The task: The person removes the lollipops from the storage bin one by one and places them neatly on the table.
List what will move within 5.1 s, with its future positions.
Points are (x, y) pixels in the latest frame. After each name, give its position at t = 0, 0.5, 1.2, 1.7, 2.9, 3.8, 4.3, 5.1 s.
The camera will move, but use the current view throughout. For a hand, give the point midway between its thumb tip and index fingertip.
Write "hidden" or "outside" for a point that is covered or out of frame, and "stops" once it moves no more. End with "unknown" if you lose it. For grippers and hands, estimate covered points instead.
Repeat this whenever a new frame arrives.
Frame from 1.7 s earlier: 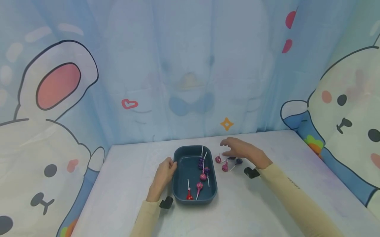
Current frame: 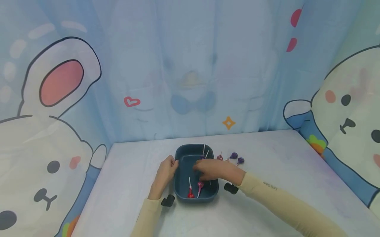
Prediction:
pink lollipop: (201, 186) (201, 186) (201, 186) (201, 185) (206, 171) (222, 167) (232, 167) (245, 162)
right hand: (207, 174) (208, 181) (209, 182) (209, 181) (215, 170) (230, 166) (239, 167) (253, 161)

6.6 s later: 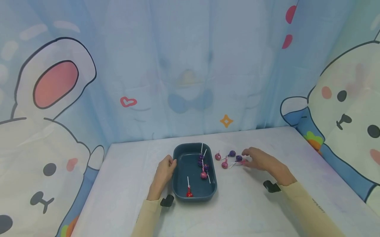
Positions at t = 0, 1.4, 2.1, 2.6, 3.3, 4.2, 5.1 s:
red lollipop: (189, 192) (189, 192) (189, 192) (189, 192) (190, 194) (187, 190) (195, 179)
right hand: (251, 158) (219, 163) (201, 173) (195, 186) (199, 191) (198, 188) (204, 178)

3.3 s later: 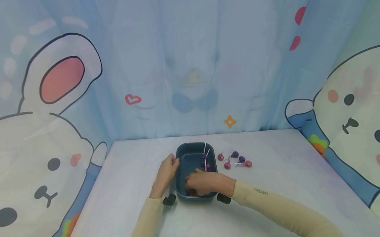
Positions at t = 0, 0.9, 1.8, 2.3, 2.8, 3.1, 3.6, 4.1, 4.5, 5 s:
red lollipop: (192, 194) (190, 190) (197, 178) (206, 167) (215, 150) (220, 145) (225, 145) (224, 151) stops
right hand: (202, 191) (200, 188) (207, 178) (215, 167) (225, 151) (229, 146) (234, 146) (233, 150) stops

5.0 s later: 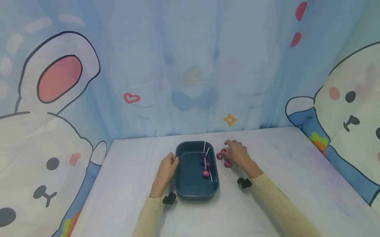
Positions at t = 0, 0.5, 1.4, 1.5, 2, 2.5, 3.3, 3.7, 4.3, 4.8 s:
pink lollipop: (205, 173) (205, 173) (205, 173) (205, 173) (205, 173) hidden hidden hidden (203, 164) (211, 163)
right hand: (233, 148) (233, 143) (215, 147) (213, 151) (211, 170) (212, 171) (211, 170) (207, 168) (213, 164) (222, 162)

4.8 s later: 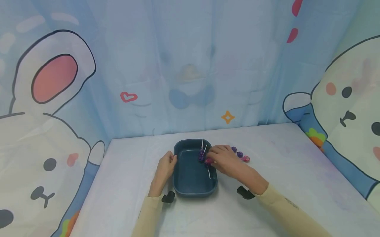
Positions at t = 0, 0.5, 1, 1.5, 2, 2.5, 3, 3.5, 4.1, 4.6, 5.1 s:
pink lollipop: (209, 161) (222, 163) (229, 167) stops
right hand: (220, 160) (231, 162) (236, 167) (238, 170) (238, 170) (235, 165) (228, 155) (221, 152) (216, 155) (216, 157) (216, 160)

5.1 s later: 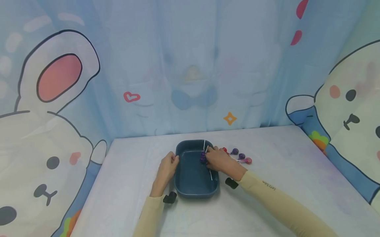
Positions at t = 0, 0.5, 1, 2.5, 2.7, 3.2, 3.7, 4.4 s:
purple lollipop: (209, 165) (209, 165) (208, 162) (227, 147) (236, 146) (252, 147) (255, 150) (255, 150)
right hand: (218, 162) (218, 163) (218, 162) (237, 148) (246, 146) (261, 145) (266, 149) (264, 146)

